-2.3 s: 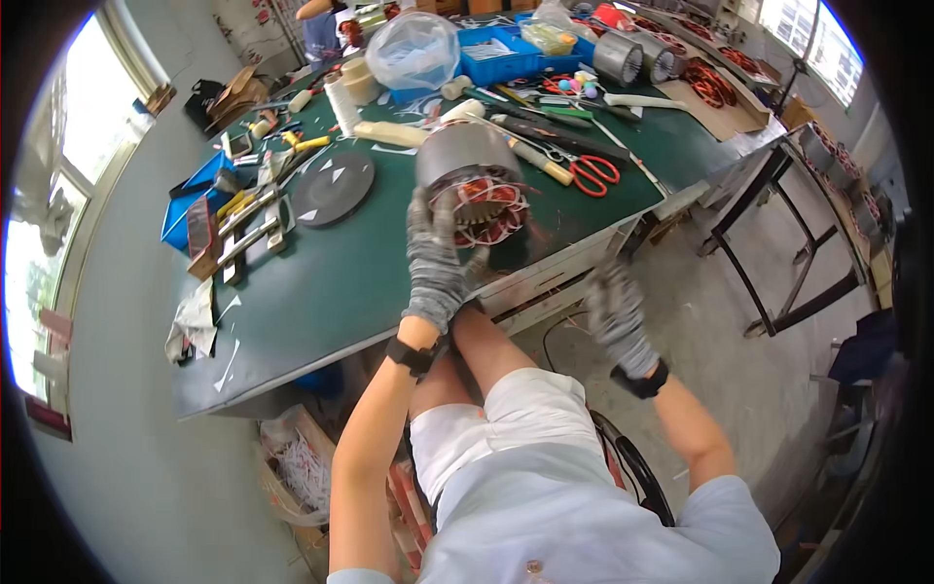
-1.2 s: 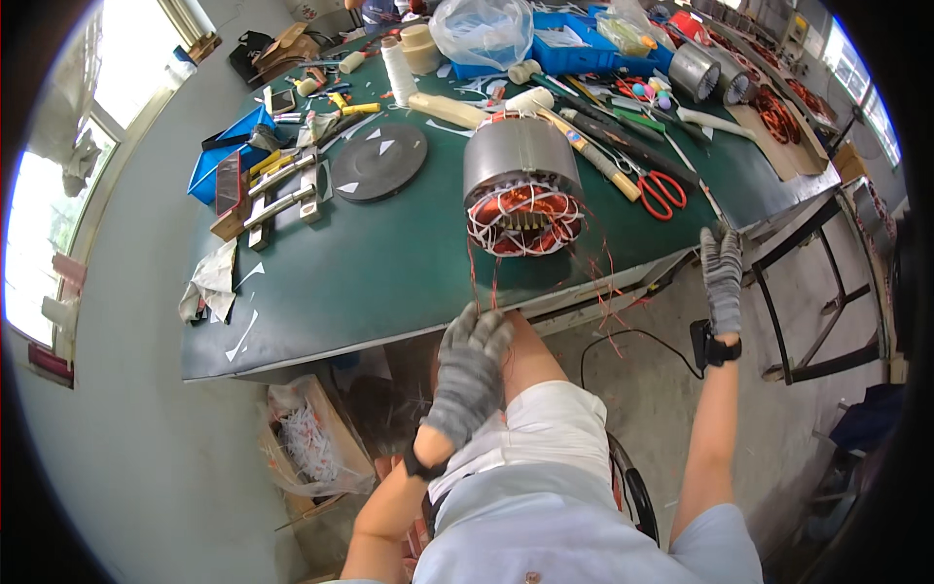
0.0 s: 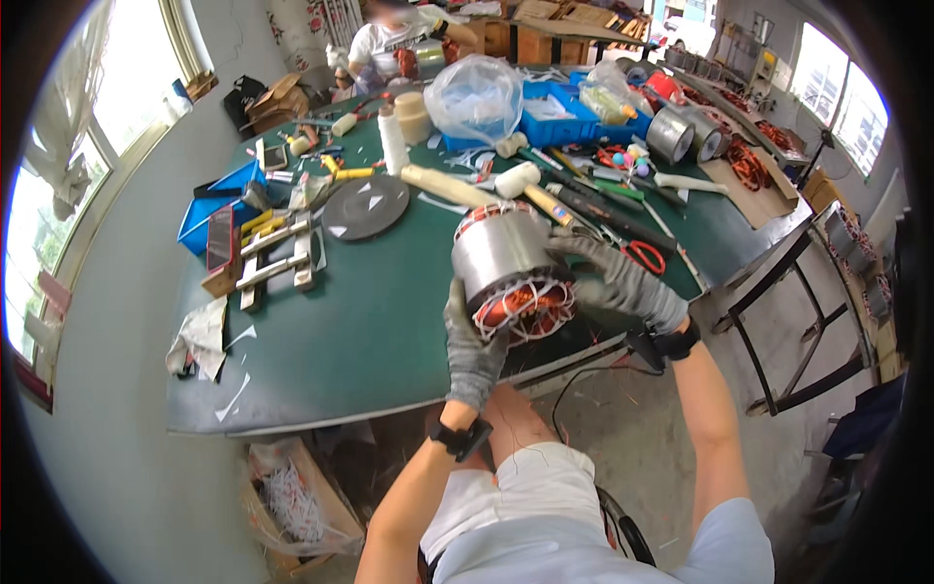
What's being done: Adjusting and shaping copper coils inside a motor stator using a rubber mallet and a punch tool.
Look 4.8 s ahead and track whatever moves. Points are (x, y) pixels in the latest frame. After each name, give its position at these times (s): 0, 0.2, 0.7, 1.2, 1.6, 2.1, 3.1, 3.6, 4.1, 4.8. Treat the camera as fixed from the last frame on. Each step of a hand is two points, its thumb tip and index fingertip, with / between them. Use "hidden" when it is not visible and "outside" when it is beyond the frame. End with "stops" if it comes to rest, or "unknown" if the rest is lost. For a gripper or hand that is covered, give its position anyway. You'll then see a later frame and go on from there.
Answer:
long black punch bar: (611, 219) (611, 219) (606, 207) (561, 216) (389, 348) (408, 358) (520, 368) (615, 439) (612, 397) (564, 411)
white rubber mallet with wooden handle: (549, 204) (549, 204) (549, 204) (549, 204) (563, 187) (503, 194) (700, 228) (665, 226) (699, 315) (800, 316)
left hand: (500, 324)/(454, 285) (512, 324)/(452, 287) (526, 358)/(493, 320) (525, 366)/(435, 292) (431, 407)/(391, 372) (447, 412)/(433, 392) (538, 389)/(535, 366) (626, 450)/(616, 450) (618, 389)/(623, 409) (579, 403)/(591, 419)
right hand: (575, 291)/(558, 245) (589, 263)/(591, 233) (637, 225)/(634, 203) (644, 182)/(618, 172) (585, 204)/(573, 179) (539, 200)/(530, 194) (712, 253)/(709, 234) (673, 248)/(678, 226) (702, 348)/(703, 325) (764, 347)/(739, 327)

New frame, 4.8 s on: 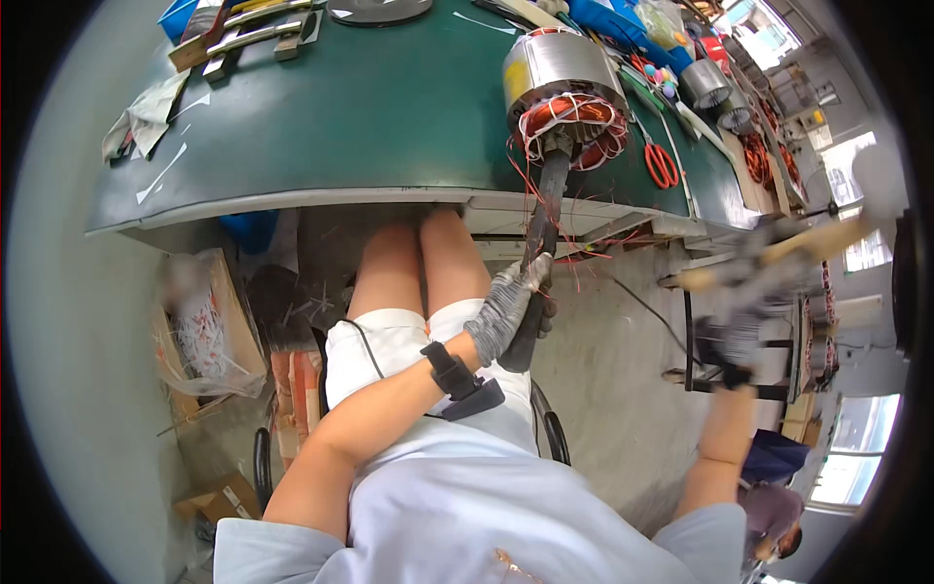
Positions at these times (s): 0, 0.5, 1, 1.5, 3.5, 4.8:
long black punch bar: (540, 248) (545, 252) (527, 252) (526, 257) (458, 247) (406, 245)
white rubber mallet with wooden handle: (810, 241) (624, 241) (647, 209) (690, 192) (588, 228) (534, 205)
left hand: (547, 256)/(551, 283) (550, 268)/(553, 289) (530, 251)/(543, 282) (533, 264)/(542, 293) (453, 258)/(469, 287) (401, 255)/(424, 284)
right hand: (762, 264)/(740, 236) (636, 270)/(639, 250) (663, 252)/(675, 236) (696, 250)/(704, 215) (651, 252)/(631, 220) (578, 260)/(585, 243)

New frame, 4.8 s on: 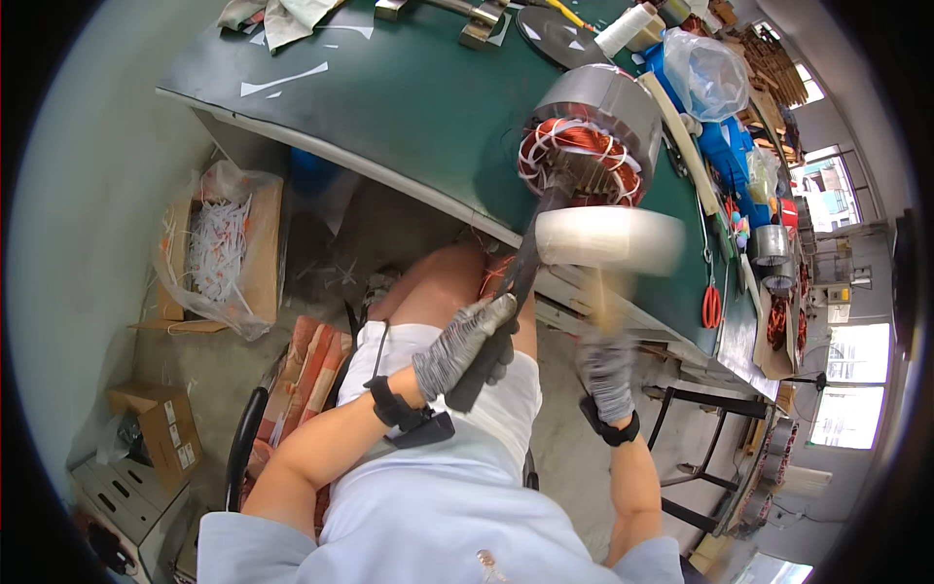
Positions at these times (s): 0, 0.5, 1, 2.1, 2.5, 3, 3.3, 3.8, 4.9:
steel motor stator with copper coils: (591, 134) (591, 134) (591, 134) (735, 240) (724, 248) (702, 219) stops
long black punch bar: (511, 292) (488, 278) (486, 52) (619, 188) (538, 290) (637, 275) (619, 264) (583, 322) (560, 234)
white rubber mallet with wooden handle: (607, 292) (594, 294) (689, 240) (694, 251) stops
left hand: (507, 302)/(508, 333) (484, 298)/(486, 325) (524, 49)/(519, 39) (623, 203)/(622, 214) (545, 316)/(545, 291) (600, 299)/(619, 255) (591, 301)/(598, 255) (571, 365)/(574, 315) (580, 278)/(573, 276)
right hand: (621, 355)/(634, 344) (576, 324)/(588, 317) (685, 252)/(701, 245) (673, 272)/(719, 245) (646, 263)/(701, 257) (584, 307)/(599, 287) (569, 297)/(579, 282) (661, 377)/(670, 359) (595, 271)/(604, 259)

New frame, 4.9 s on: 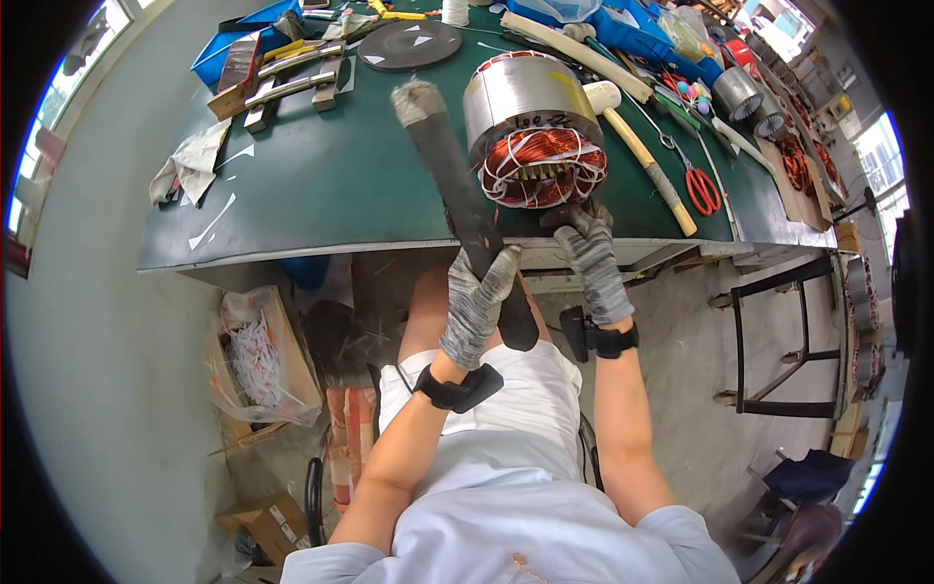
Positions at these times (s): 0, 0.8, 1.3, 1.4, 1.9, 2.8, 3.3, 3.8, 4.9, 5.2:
long black punch bar: (470, 219) (474, 268) (412, 276) (418, 274) (270, 228) (456, 210) (606, 327) (579, 294) (552, 305) (543, 301)
white rubber mallet with wooden handle: (641, 153) (641, 153) (641, 153) (641, 153) (641, 153) (704, 133) (692, 136) (835, 206) (788, 164) (633, 246)
left hand: (508, 248)/(509, 248) (484, 264)/(506, 292) (426, 288)/(435, 302) (435, 298)/(440, 304) (344, 250)/(329, 201) (476, 220)/(486, 218) (627, 364)/(613, 357) (587, 280)/(594, 308) (565, 309)/(573, 327) (542, 289)/(561, 312)
right hand: (556, 228)/(563, 211) (583, 223)/(565, 234) (607, 295)/(605, 283) (619, 308)/(616, 296) (694, 234)/(693, 222) (712, 166)/(701, 173) (696, 170)/(694, 160) (719, 249)/(728, 213) (786, 275)/(776, 249) (693, 276)/(683, 267)

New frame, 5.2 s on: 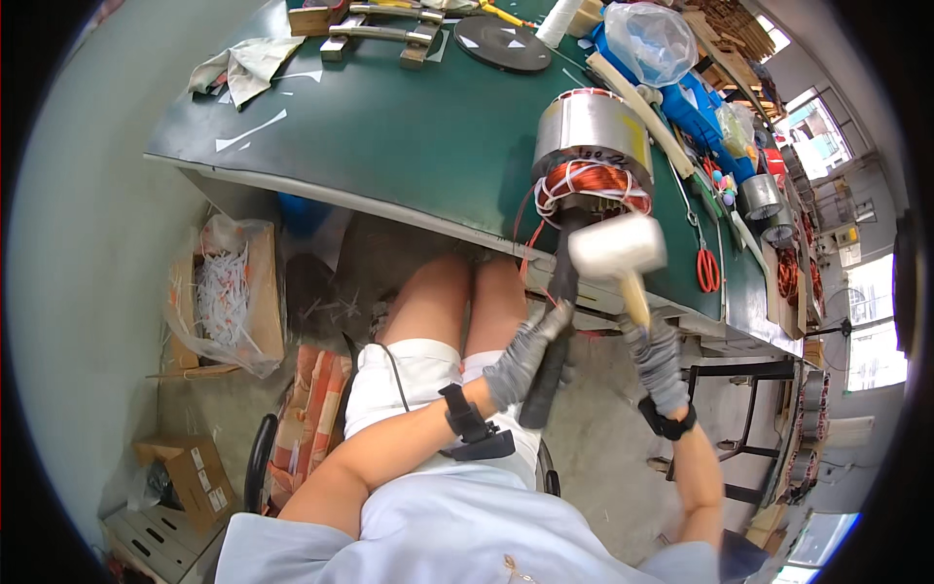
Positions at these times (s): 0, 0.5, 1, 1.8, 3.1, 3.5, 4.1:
long black punch bar: (556, 318) (543, 310) (532, 315) (534, 313) (481, 293) (459, 289) (438, 269)
white rubber mallet with wooden handle: (633, 295) (644, 308) (637, 318) (806, 256) (641, 264) (593, 234) (687, 183)
left hand: (561, 306)/(567, 333) (549, 317)/(554, 332) (534, 311)/(545, 339) (547, 317)/(540, 330) (462, 293)/(468, 314) (434, 288)/(443, 305) (408, 273)/(418, 293)
right hand: (675, 338)/(670, 327) (654, 346)/(653, 331) (630, 351)/(641, 345) (787, 281)/(776, 263) (649, 314)/(660, 287) (614, 291)/(631, 268) (665, 244)/(640, 224)

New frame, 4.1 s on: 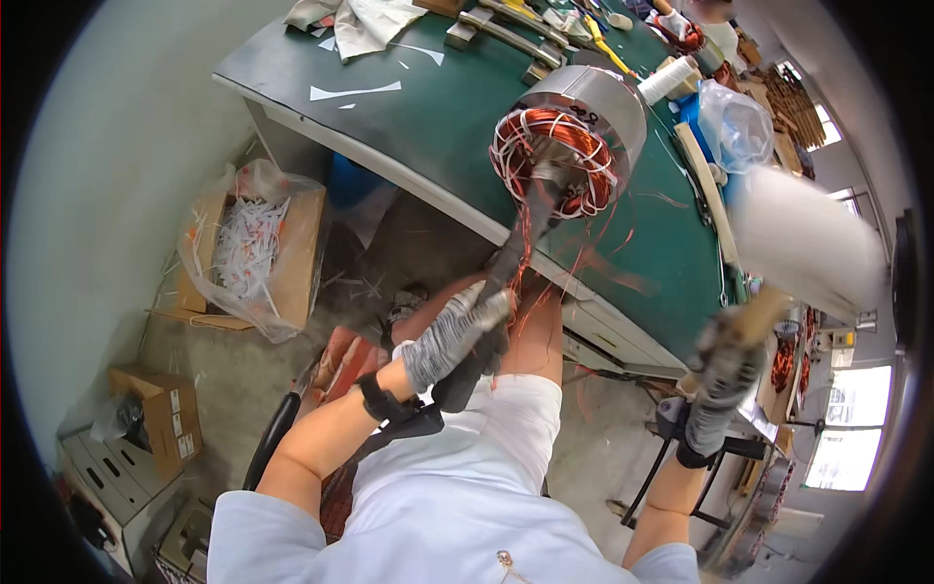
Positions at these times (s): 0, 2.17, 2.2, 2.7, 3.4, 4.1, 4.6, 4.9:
steel motor stator with copper coils: (572, 140) (572, 106) (570, 104) (539, 134) (663, 133) (692, 211) stops
long black punch bar: (498, 285) (742, 259) stops
white rubber mallet with wooden handle: (766, 307) (721, 254) stops
dark grey round disc: hidden (593, 108) (591, 110) (613, 182) (663, 184) stops
left hand: (509, 296)/(505, 314) (490, 98)/(496, 132) (490, 94)/(493, 128) (460, 127)/(459, 153) (620, 130)/(605, 132) (727, 322)/(711, 295) (647, 137)/(632, 142) (549, 151)/(558, 165)
right hand: (725, 337)/(708, 313) (608, 110)/(610, 98) (602, 106)/(607, 92) (604, 178)/(604, 132) (643, 188)/(618, 209) (691, 305)/(689, 274) (702, 196)/(697, 177) (705, 308)/(694, 315)

